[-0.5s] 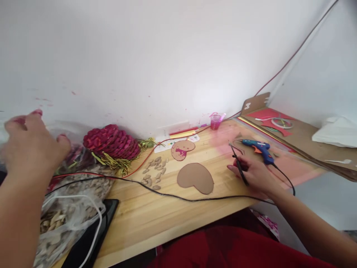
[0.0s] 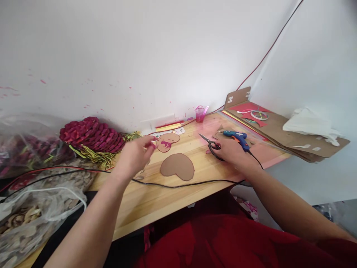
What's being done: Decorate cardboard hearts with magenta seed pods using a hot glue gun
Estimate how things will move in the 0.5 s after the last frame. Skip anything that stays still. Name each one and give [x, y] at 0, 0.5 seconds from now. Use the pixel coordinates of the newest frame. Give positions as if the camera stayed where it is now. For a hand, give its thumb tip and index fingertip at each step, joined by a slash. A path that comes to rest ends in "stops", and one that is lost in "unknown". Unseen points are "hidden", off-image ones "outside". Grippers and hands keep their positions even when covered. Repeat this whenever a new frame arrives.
left hand: [153, 144]/[154, 140] [175, 173]/[170, 154]
right hand: [207, 148]/[216, 149] [209, 143]/[213, 143]

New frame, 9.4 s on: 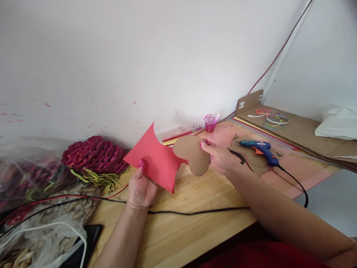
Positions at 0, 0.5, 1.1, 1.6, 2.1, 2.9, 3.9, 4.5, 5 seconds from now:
large plain cardboard heart: [192, 153] [176, 164] [173, 168] [170, 165] [181, 154] [186, 182] [171, 165] [170, 166] [176, 170]
red paper scrap: [155, 159] [167, 161] [174, 167] [169, 161] [151, 157] [182, 199] hidden [168, 166] [174, 170]
left hand: [144, 160]/[148, 152] [152, 163]/[166, 154] [172, 170]/[166, 158] [170, 169]/[163, 156] [139, 160]/[145, 150] [180, 194]/[185, 177] unknown
right hand: [200, 142]/[198, 143] [184, 154]/[186, 154] [190, 148]/[184, 155] [183, 161]/[188, 160] [191, 152]/[190, 154] [194, 169]/[199, 168] [182, 161]/[188, 161] [187, 153]/[187, 155] [187, 156]/[188, 160]

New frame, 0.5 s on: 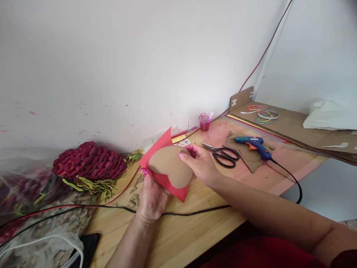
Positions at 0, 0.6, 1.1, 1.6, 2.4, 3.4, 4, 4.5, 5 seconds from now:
large plain cardboard heart: [172, 165] [169, 169] [166, 166] [176, 155] [183, 182] [167, 166] [166, 167] [172, 170] [173, 171]
red paper scrap: [163, 162] [171, 167] [165, 162] [146, 160] [180, 200] hidden [165, 168] [171, 170] [171, 172]
left hand: [147, 165]/[162, 156] [168, 171]/[162, 160] [166, 170]/[159, 157] [135, 164]/[140, 153] [177, 194]/[182, 177] unknown
right hand: [179, 155]/[181, 154] [185, 147]/[179, 155] [179, 161]/[184, 159] [186, 151]/[186, 154] [190, 168]/[196, 167] [178, 161]/[184, 161] [182, 153]/[183, 155] [183, 156]/[184, 159] [184, 157]/[185, 159]

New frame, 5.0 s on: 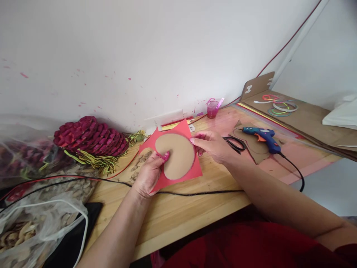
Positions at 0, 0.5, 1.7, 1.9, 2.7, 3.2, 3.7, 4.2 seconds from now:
large plain cardboard heart: [176, 154] [179, 156] [180, 159] [180, 155] [178, 144] [188, 164] [191, 174] [190, 176]
red paper scrap: [174, 155] [176, 156] [176, 157] [176, 154] [178, 151] [187, 143] [177, 135] [97, 132]
left hand: [171, 153]/[170, 146] [172, 153]/[172, 148] [176, 158]/[170, 154] [160, 145]/[168, 144] [174, 154]/[170, 144] [181, 159]/[176, 144] [163, 147]/[162, 145] [100, 144]/[84, 144]
right hand: [189, 141]/[190, 143] [188, 140]/[191, 143] [187, 144]/[187, 145] [189, 141]/[190, 141] [194, 133]/[192, 132] [198, 133]/[193, 129] [198, 129]/[194, 118] [196, 186]/[186, 161]

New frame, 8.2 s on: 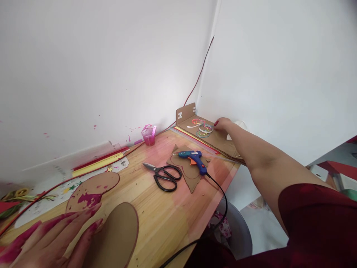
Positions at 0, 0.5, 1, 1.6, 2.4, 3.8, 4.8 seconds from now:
light blue string: hidden [209, 116] [187, 106] [96, 201] [67, 220] [63, 237] [71, 215]
right hand: [214, 128]/[214, 126] [210, 114]/[212, 113] [188, 107]/[191, 102] [101, 184]/[101, 182] [95, 185]/[95, 183] [69, 230]/[73, 236] [63, 236]/[79, 235]

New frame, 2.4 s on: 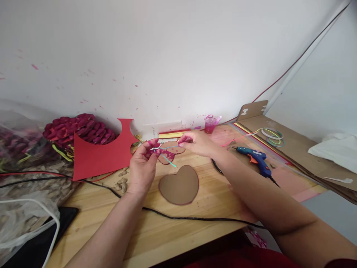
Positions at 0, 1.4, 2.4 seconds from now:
left hand: [161, 149]/[157, 141] [171, 154]/[169, 151] [159, 150]/[169, 148]
right hand: [180, 145]/[179, 145] [173, 162]/[173, 166] [173, 162]/[174, 168]

